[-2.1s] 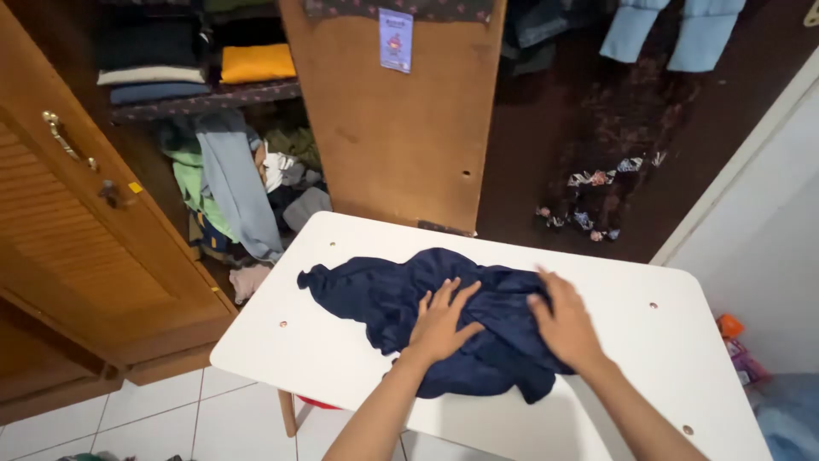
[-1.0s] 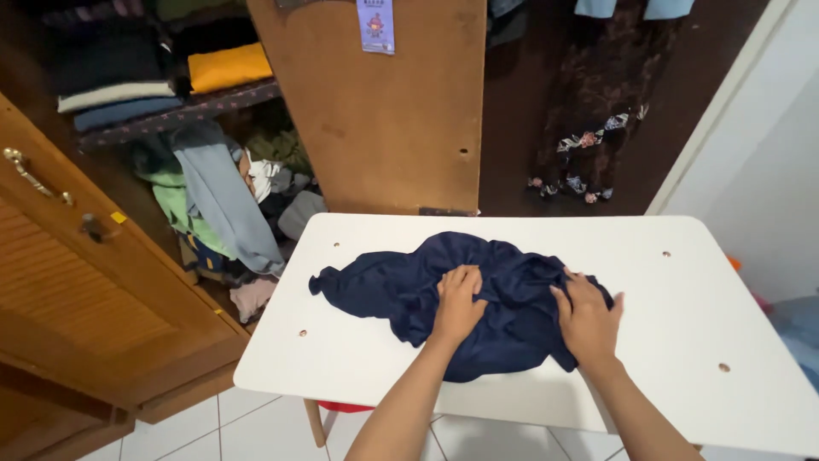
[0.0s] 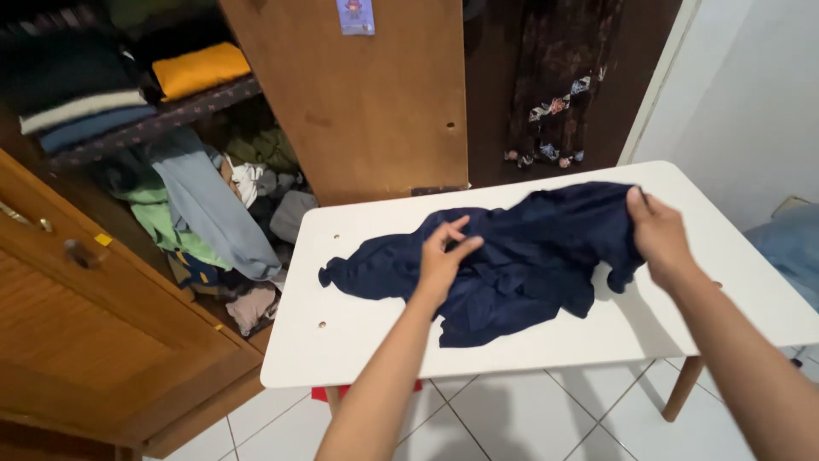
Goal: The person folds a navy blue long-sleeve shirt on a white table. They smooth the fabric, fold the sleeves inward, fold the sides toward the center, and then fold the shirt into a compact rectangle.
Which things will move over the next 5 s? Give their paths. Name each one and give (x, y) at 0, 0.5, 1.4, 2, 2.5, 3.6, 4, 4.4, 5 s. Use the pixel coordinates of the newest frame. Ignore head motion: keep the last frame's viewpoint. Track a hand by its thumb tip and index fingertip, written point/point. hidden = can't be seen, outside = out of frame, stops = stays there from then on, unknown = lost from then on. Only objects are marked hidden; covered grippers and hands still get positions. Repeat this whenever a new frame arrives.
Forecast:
navy blue long-sleeve shirt: (512, 259) (515, 216) (494, 276) (485, 278) (489, 281) (520, 245) (499, 271) (485, 290) (480, 297)
left hand: (478, 244)/(458, 250) (436, 205)/(410, 155) (467, 277)/(456, 262) (429, 286)/(434, 284) (442, 270)/(448, 270) (384, 233)/(394, 216) (397, 220)/(394, 248) (409, 253)/(397, 235) (456, 290)/(452, 274)
right hand: (634, 188)/(620, 201) (632, 95)/(648, 152) (520, 267)/(517, 254) (497, 262)/(513, 269) (513, 267)/(525, 297) (644, 138)/(635, 165) (594, 169)/(613, 180) (483, 271)/(490, 268) (483, 290)/(482, 246)

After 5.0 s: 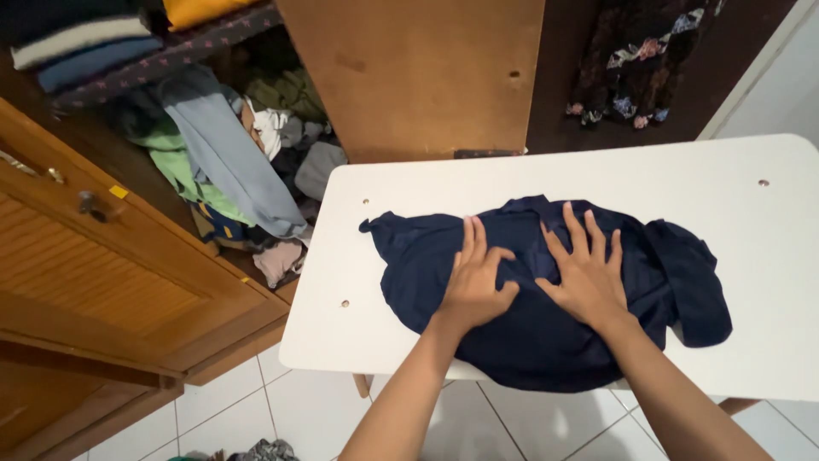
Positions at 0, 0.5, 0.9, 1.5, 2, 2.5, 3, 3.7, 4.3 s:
left hand: (511, 285)/(507, 263) (527, 283)/(526, 289) (502, 279)/(496, 228) (485, 200)/(490, 198) (509, 240)/(487, 212) (473, 208)/(463, 217) (454, 268)/(460, 261) (469, 259)/(463, 222) (417, 205)/(425, 211)
right hand: (539, 282)/(544, 228) (569, 260)/(556, 250) (533, 267)/(546, 220) (529, 254)/(569, 210) (534, 257)/(539, 223) (549, 250)/(537, 227) (551, 246)/(542, 227) (547, 250)/(542, 229) (537, 252)/(545, 226)

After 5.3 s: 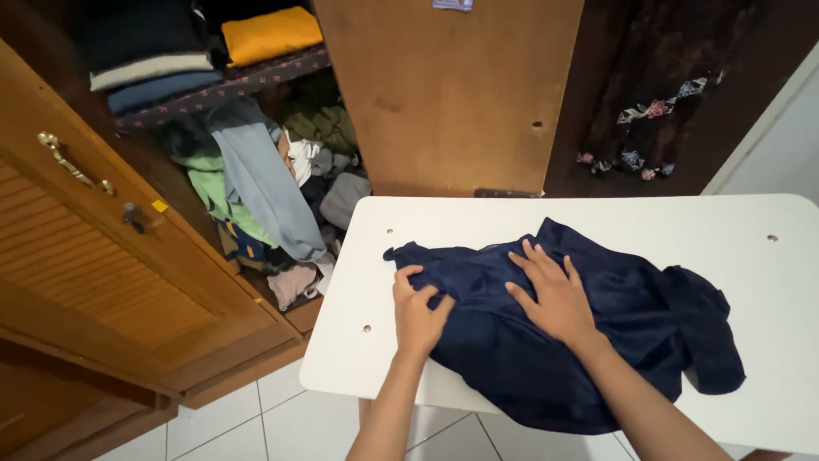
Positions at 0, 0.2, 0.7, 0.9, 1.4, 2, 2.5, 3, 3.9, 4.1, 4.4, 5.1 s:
left hand: (453, 297)/(443, 298) (440, 295)/(440, 291) (417, 279)/(420, 295) (411, 280)/(420, 293) (452, 299)/(450, 287) (369, 271)/(370, 284) (366, 279)/(357, 297) (389, 315)/(400, 296) (320, 287)/(296, 288) (315, 287)/(284, 258) (310, 292)/(274, 245) (302, 287)/(275, 265)
right hand: (509, 286)/(510, 256) (505, 285)/(510, 255) (513, 278)/(516, 250) (520, 271)/(517, 248) (526, 270)/(516, 251) (525, 264)/(519, 252) (516, 274)/(517, 254) (516, 273)/(518, 254) (519, 271)/(520, 252) (521, 271)/(522, 253) (522, 271)/(522, 254) (526, 261)/(519, 249)

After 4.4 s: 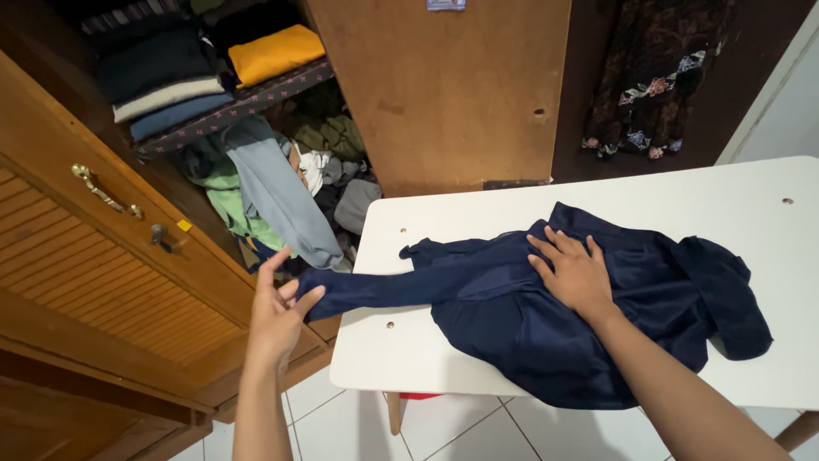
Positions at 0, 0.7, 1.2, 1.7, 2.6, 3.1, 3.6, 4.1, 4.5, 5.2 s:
navy blue long-sleeve shirt: (576, 301) (569, 292) (578, 291) (585, 284) (668, 256) outside (682, 254) (646, 260) (649, 266) (630, 276)
left hand: (325, 290)/(289, 248) (318, 287)/(291, 268) (284, 299)/(257, 274) (426, 231)/(383, 207) (690, 212)/(663, 198) (659, 143)/(700, 130) (477, 219)/(489, 204) (551, 329)/(578, 281) (548, 216)/(548, 226) (551, 278)/(543, 256)
right hand: (530, 257)/(529, 241) (534, 248)/(526, 237) (563, 221)/(574, 226) (647, 182)/(645, 206) (747, 250)/(742, 247) outside (621, 260)/(604, 168) (681, 303)/(657, 262) (701, 198)/(699, 205) (619, 291)/(644, 272)

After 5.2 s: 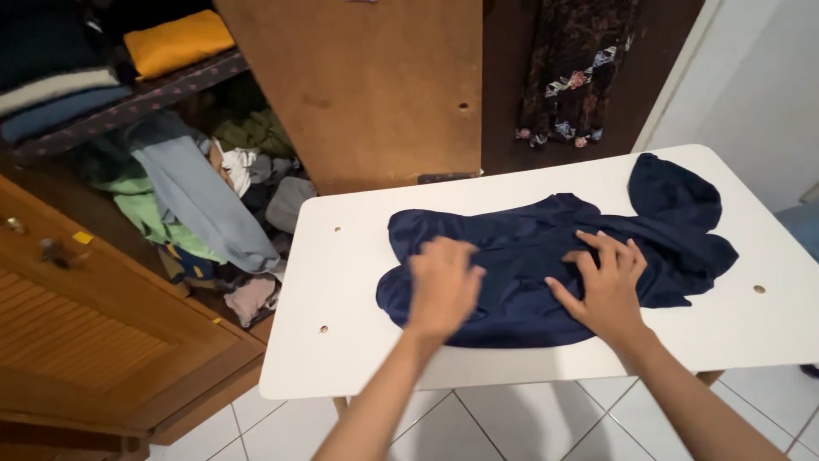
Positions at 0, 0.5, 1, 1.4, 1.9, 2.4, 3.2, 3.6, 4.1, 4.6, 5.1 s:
left hand: (480, 272)/(472, 251) (517, 275)/(505, 255) (510, 253)/(510, 253) (505, 272)/(519, 279) (489, 240)/(499, 235) (490, 281)/(480, 276) (469, 263)/(474, 251) (481, 254)/(484, 254) (491, 272)/(496, 258) (421, 213)/(426, 206) (466, 260)/(469, 262)
right hand: (545, 280)/(567, 260) (543, 283)/(571, 228) (542, 276)/(565, 235) (547, 269)/(574, 232) (562, 264)/(576, 230) (565, 258)/(584, 229) (558, 259)/(586, 234) (559, 262)/(588, 231) (558, 262)/(583, 232) (556, 254)/(585, 230) (564, 264)/(535, 242)

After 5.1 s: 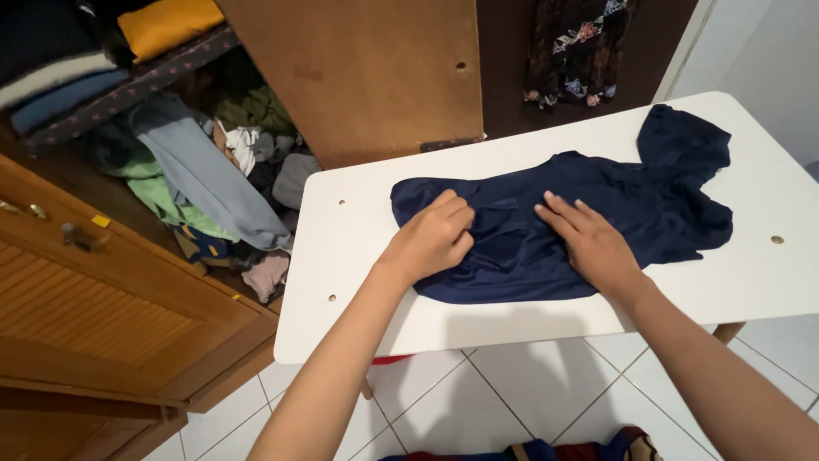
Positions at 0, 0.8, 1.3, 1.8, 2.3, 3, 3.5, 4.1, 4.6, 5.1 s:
left hand: (463, 228)/(466, 230) (467, 245)/(469, 239) (462, 228)/(456, 228) (443, 235)/(442, 229) (371, 172)/(367, 179) (400, 240)/(385, 241) (388, 215)/(380, 212) (382, 247)/(374, 224) (381, 233)/(377, 228) (294, 202)/(291, 214)
right hand: (566, 229)/(535, 208) (527, 228)/(539, 200) (529, 228)/(533, 196) (528, 226)/(529, 200) (530, 221)/(533, 197) (528, 223)/(533, 197) (528, 227)/(532, 198) (535, 234)/(507, 215) (527, 235)/(510, 216) (523, 235)/(509, 213)

